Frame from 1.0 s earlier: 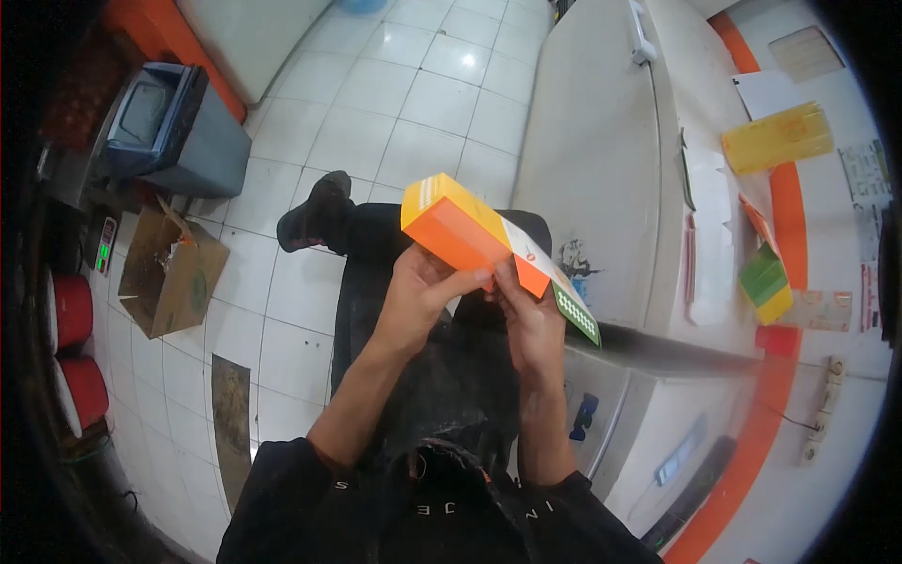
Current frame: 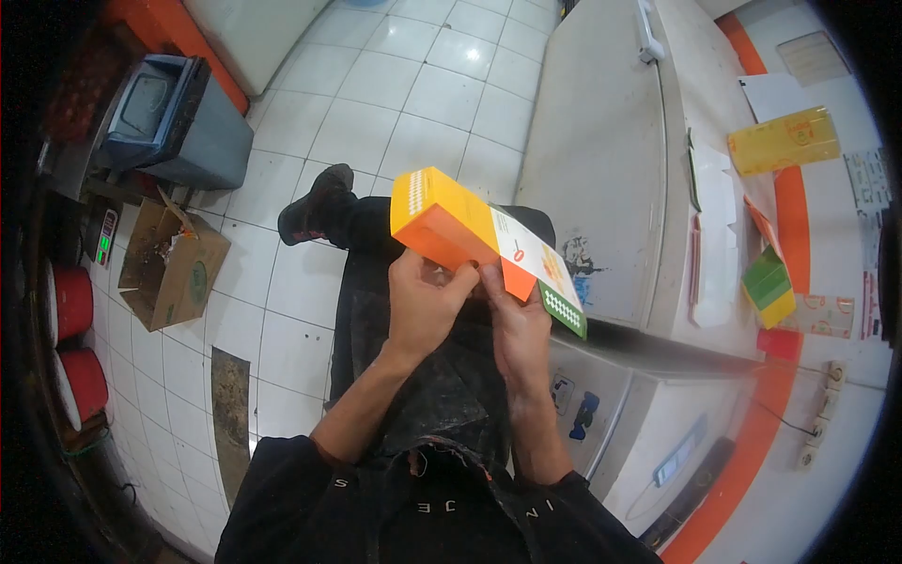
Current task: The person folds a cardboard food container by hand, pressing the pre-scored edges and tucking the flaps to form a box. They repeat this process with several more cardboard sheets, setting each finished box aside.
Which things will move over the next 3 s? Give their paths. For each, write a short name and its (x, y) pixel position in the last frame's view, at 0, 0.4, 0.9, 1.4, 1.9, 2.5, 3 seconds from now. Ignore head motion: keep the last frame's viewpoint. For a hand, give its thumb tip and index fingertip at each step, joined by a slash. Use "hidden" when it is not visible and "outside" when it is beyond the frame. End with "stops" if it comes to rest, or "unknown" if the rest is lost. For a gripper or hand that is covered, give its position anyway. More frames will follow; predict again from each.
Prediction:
orange, yellow and green cardboard food box: (479, 240) (472, 236) (434, 217) (488, 217) (498, 214) (456, 269) (463, 272)
left hand: (473, 264)/(467, 239) (462, 261)/(453, 234) (489, 275)/(486, 235) (511, 297)/(517, 256) (505, 293)/(513, 274) (476, 288)/(482, 285) (476, 295)/(481, 293)
right hand: (492, 270)/(498, 251) (483, 283)/(483, 271) (512, 272)/(518, 259) (558, 264)/(548, 263) (552, 271)/(546, 277) (487, 295)/(496, 291) (485, 302)/(496, 302)

